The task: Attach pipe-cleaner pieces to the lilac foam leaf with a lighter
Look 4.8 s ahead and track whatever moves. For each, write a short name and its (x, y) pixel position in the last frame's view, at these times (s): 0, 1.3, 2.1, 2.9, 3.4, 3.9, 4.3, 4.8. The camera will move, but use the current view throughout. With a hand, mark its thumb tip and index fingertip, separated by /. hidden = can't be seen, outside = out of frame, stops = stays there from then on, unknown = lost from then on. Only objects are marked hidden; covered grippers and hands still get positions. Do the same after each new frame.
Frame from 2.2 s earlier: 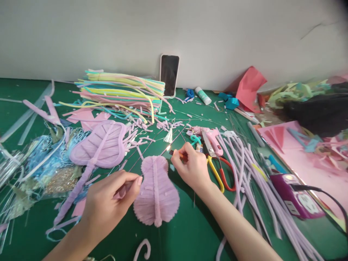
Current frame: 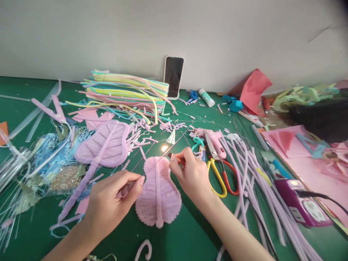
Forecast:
orange lighter: (178, 159) (176, 161) (173, 165) (198, 155) (197, 155) (220, 186) (199, 162) (185, 159)
long thin wire: (167, 152) (166, 152) (167, 151) (159, 152) (132, 152) (169, 169) (170, 158) (168, 154)
left hand: (139, 180)/(140, 186) (139, 177)/(133, 196) (140, 178)/(136, 191) (132, 174)/(133, 176) (93, 173)/(89, 172) (131, 172)/(155, 171) (153, 164)/(159, 162) (151, 163)/(156, 160)
right hand: (174, 156)/(178, 163) (172, 159)/(176, 166) (168, 163)/(173, 170) (185, 150)/(196, 153) (179, 151)/(184, 148) (182, 181)/(171, 173) (177, 158)/(178, 165) (187, 151)/(181, 167)

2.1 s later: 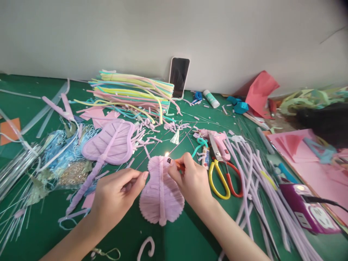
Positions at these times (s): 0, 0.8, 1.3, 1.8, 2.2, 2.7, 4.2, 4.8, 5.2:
orange lighter: (177, 165) (202, 156) (202, 155) (228, 185) (204, 162) (189, 158) (194, 159) (192, 159) (192, 156)
long thin wire: (172, 151) (165, 150) (150, 146) (176, 155) (174, 155) (172, 152) (176, 149) stops
left hand: (145, 175)/(140, 189) (137, 171)/(138, 173) (104, 168)/(101, 167) (142, 168)/(165, 168) (159, 162)/(165, 161) (156, 162)/(161, 159) (161, 158)/(168, 157) stops
right hand: (173, 162)/(177, 170) (189, 150)/(200, 153) (184, 151)/(189, 147) (191, 178)/(178, 171) (183, 158)/(183, 164) (192, 151)/(185, 167) (194, 160)/(199, 168) (191, 160)/(197, 169) (193, 154)/(197, 165)

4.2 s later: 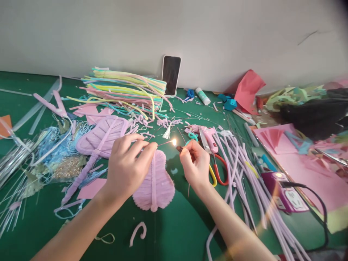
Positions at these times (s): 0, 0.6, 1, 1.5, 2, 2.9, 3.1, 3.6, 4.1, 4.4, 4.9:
orange lighter: (182, 151) (181, 151) (181, 147) (197, 148) (182, 169) (189, 197) (194, 194) (188, 194) (193, 194) (203, 196) (233, 175)
long thin wire: (167, 143) (168, 143) (168, 144) (169, 126) (172, 152) (177, 189) stops
thin curved wire: hidden hidden hidden hidden hidden hidden hidden hidden (140, 153) (157, 141) (185, 167)
left hand: (151, 150)/(158, 148) (153, 150)/(158, 147) (152, 151)/(157, 147) (150, 132)/(155, 131) (133, 120)/(126, 123) (138, 166)/(143, 164) (131, 171)/(136, 166) (123, 174)/(123, 180) (117, 182)/(119, 168) (126, 191)/(128, 186) (178, 199)/(175, 204)
right hand: (183, 151)/(187, 159) (180, 152)/(185, 159) (182, 146)/(185, 156) (181, 143)/(181, 146) (163, 174)/(159, 168) (176, 198)/(184, 208) (182, 192)/(189, 203) (179, 193)/(184, 197) (184, 190)/(187, 193) (184, 190)/(178, 183) (212, 169)/(208, 169)

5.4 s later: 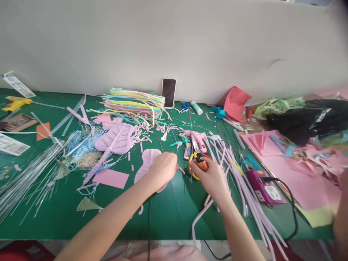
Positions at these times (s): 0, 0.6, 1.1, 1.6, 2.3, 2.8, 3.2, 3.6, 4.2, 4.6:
orange lighter: (202, 163) (204, 166) (207, 171) (162, 171) (170, 156) (170, 161) (170, 167) (173, 164) (177, 169) (172, 159)
long thin wire: (172, 183) (172, 183) (172, 183) (172, 183) (172, 183) (172, 170) (174, 175) (174, 175) (179, 171) (178, 180)
thin curved wire: (176, 147) (169, 170) (169, 170) (169, 170) (169, 170) (169, 170) (161, 156) (161, 156) (164, 157) (162, 154)
left hand: (174, 166)/(175, 169) (170, 208)/(174, 204) (172, 185)/(169, 185) (137, 168)/(139, 168) (145, 178)/(148, 174) (135, 168)/(140, 163) (136, 167)/(139, 157) (140, 167)/(141, 154) (139, 166)/(142, 155) (135, 165)/(141, 159)
right hand: (189, 161)/(193, 167) (194, 165)/(196, 165) (197, 165)/(200, 161) (162, 172)/(159, 172) (169, 155)/(170, 157) (170, 165)/(171, 168) (165, 169)/(168, 173) (168, 166)/(171, 171) (172, 169)/(176, 175) (173, 158)/(174, 161)

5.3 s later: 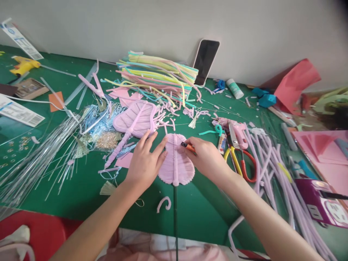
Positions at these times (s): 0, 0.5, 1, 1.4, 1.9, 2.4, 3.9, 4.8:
orange lighter: (189, 146) (192, 152) (193, 151) (200, 155) (199, 157) (212, 154) (216, 144) (251, 131)
long thin wire: (208, 168) (205, 182) (207, 188) (204, 180) (202, 171) (200, 164) (217, 167) (217, 167)
thin curved wire: hidden hidden hidden hidden hidden (201, 147) (222, 145) (222, 145)
left hand: (166, 152)/(168, 138) (168, 154)/(169, 139) (168, 157)/(172, 143) (169, 156)/(172, 143) (169, 157)/(176, 144) (162, 153)/(166, 147) (176, 85)/(176, 75) (203, 133)/(200, 138)
right hand: (185, 148)/(186, 150) (184, 153)/(185, 154) (187, 152)/(191, 159) (192, 156)/(191, 160) (191, 155)/(192, 161) (202, 153)/(204, 152) (210, 137)/(208, 146) (235, 118)/(223, 132)

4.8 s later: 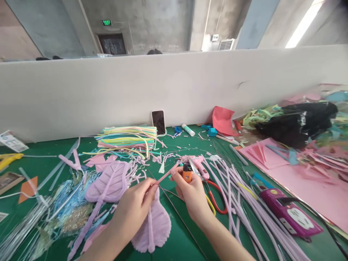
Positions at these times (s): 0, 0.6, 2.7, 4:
pink pipe cleaner: (167, 174) (157, 170) (166, 177) (168, 180)
left hand: (157, 185)/(160, 188) (144, 188)/(148, 186) (152, 197)/(152, 198) (153, 199)/(154, 204)
right hand: (171, 169)/(173, 178) (186, 165)/(176, 178) (186, 168)/(188, 171) (188, 171)/(189, 172)

